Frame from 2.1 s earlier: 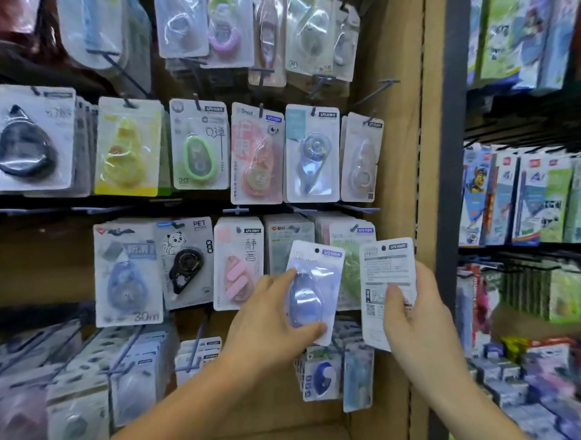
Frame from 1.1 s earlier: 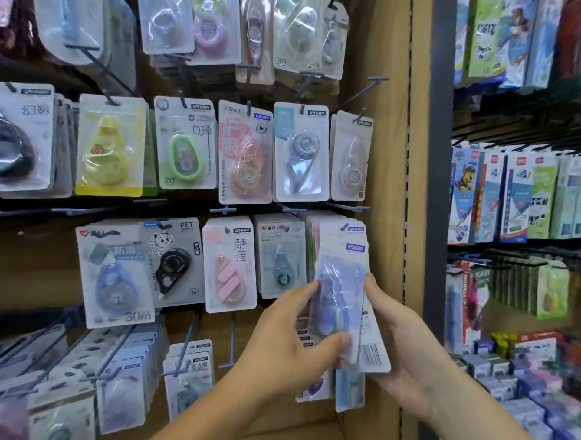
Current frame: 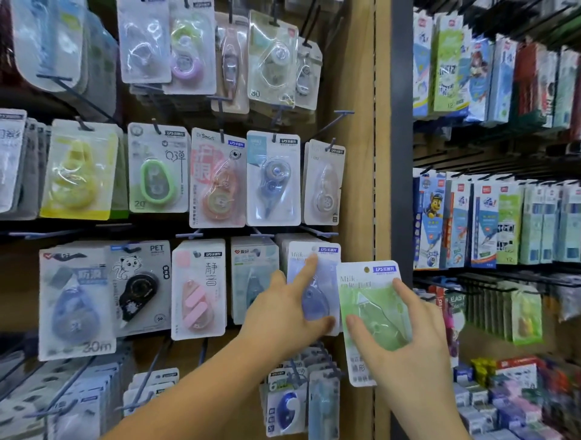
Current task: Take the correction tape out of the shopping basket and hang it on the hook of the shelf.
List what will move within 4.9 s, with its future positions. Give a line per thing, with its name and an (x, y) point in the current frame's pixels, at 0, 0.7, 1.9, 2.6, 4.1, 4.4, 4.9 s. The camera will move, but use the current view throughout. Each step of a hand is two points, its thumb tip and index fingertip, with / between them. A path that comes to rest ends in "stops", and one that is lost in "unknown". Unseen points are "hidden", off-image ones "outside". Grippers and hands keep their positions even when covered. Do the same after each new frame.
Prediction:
green correction tape pack: (374, 319) (350, 304) (323, 286) (322, 285) (336, 285) stops
left hand: (334, 314)/(315, 248) (331, 310)/(323, 256) (295, 292)/(293, 267) (306, 305)/(293, 269) outside outside unknown
right hand: (347, 314)/(389, 273) (327, 307)/(362, 263) (300, 285)/(315, 242) (308, 293)/(317, 258) outside outside outside

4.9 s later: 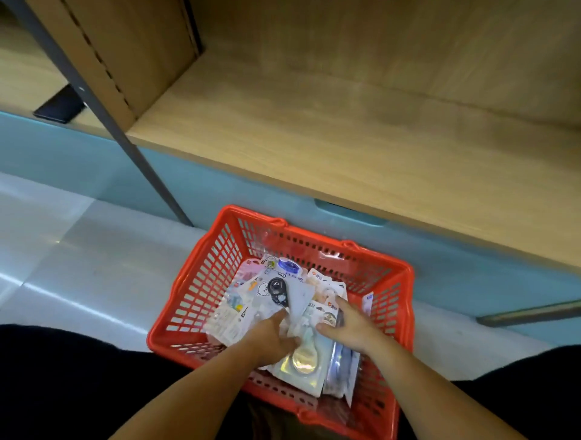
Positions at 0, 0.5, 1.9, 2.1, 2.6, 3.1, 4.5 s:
blue 30m correction tape pack: (341, 361) (340, 359) (328, 282) (315, 252) (347, 149) hidden hidden
mint cartoon correction tape pack: (307, 349) (308, 332) (370, 296) (366, 261) (491, 125) hidden hidden
left hand: (301, 339)/(284, 310) (306, 345)/(288, 315) (336, 287)/(326, 261) (321, 251)/(312, 230) (334, 152)/(335, 139) unknown
right hand: (315, 325)/(335, 295) (338, 324)/(334, 304) (343, 271)/(335, 241) (352, 247)/(349, 225) (505, 71)/(500, 41) unknown

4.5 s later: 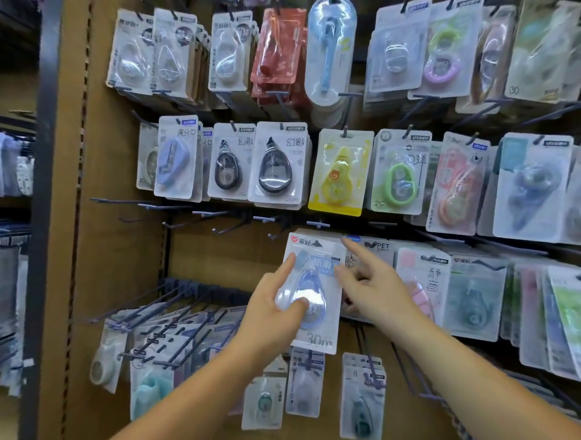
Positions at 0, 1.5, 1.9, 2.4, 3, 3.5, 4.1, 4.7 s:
blue 30m correction tape pack: (310, 292) (313, 258) stops
left hand: (302, 296)/(293, 252) outside outside outside outside outside outside outside
right hand: (336, 266)/(341, 237) outside outside outside outside outside outside outside

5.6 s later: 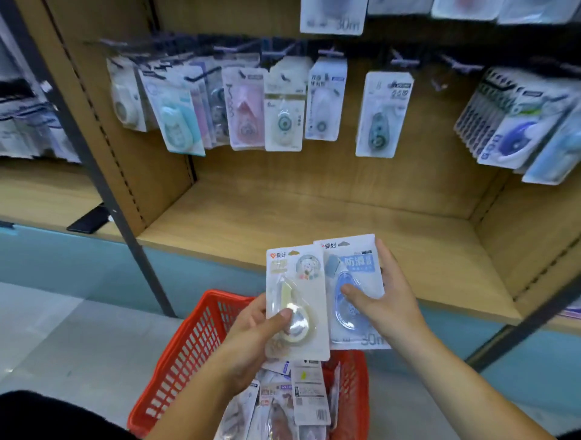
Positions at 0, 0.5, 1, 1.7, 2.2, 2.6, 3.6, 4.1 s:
blue 30m correction tape pack: (352, 292) (366, 201) (406, 1) outside outside outside outside outside
cream yellow correction tape pack: (297, 303) (307, 207) outside outside outside outside hidden hidden
left hand: (288, 312)/(292, 296) (298, 227)/(298, 208) (315, 8)/outside outside outside outside outside outside
right hand: (341, 287)/(368, 236) (348, 180)/(389, 114) outside outside outside outside outside outside

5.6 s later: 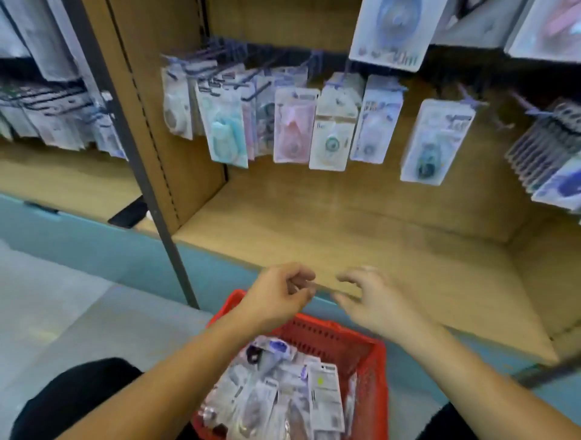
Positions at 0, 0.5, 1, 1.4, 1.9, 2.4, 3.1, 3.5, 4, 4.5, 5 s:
brown correction tape pack: (325, 396) (323, 388) (321, 388) (321, 388) (316, 389) (319, 388) (300, 380) (291, 373) (291, 345) (318, 304) (323, 283)
small dark blue correction tape pack: (276, 347) (276, 347) (276, 347) (276, 347) (276, 347) (283, 346) (268, 365) (264, 347) (263, 324) (285, 263) (314, 265)
black panda correction tape pack: (257, 357) (257, 357) (257, 357) (257, 357) (257, 352) (265, 363) (257, 352) (265, 369) (259, 358) (289, 335) (328, 307)
left hand: (307, 291)/(313, 280) (257, 388)/(252, 372) (263, 369)/(247, 355) (261, 384)/(236, 369) (260, 342)/(244, 345) (270, 331)/(267, 339) (270, 369)/(244, 340) (263, 352)/(258, 343) (262, 327)/(265, 312) (288, 276)/(296, 274) (304, 258)/(314, 256)
right hand: (327, 294)/(332, 282) (320, 383)/(331, 376) (306, 384)/(319, 374) (303, 398)/(323, 361) (307, 382)/(318, 360) (320, 368)/(320, 367) (299, 358)/(298, 358) (289, 352)/(290, 354) (294, 328)/(294, 329) (322, 265)/(323, 273) (328, 245)/(329, 258)

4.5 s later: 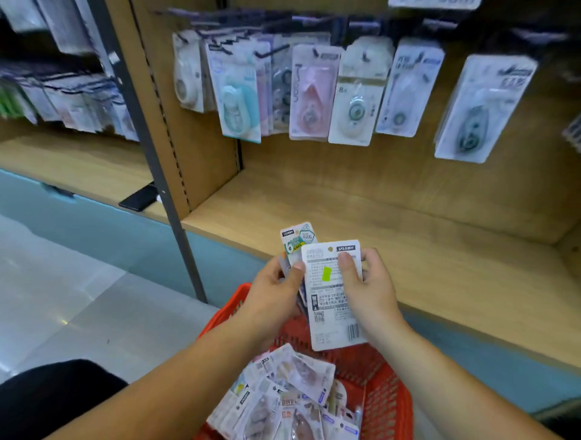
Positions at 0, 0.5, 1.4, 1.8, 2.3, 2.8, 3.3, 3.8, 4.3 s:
brown correction tape pack: (335, 295) (340, 274) (346, 236) (367, 205) (410, 8) outside outside outside outside
small dark blue correction tape pack: (298, 249) (332, 251) (304, 215) (315, 190) (282, 30) outside outside outside outside
black panda correction tape pack: (300, 332) (346, 300) (331, 273) (338, 255) (326, 149) outside outside outside outside
left hand: (301, 263)/(310, 262) (320, 244)/(332, 242) (322, 215)/(322, 205) (329, 189)/(332, 178) (298, 29)/(287, 21) outside outside outside outside
right hand: (340, 252)/(342, 261) (348, 230)/(348, 244) (366, 242)/(367, 208) (365, 213)/(379, 178) (393, 1)/outside outside outside outside outside

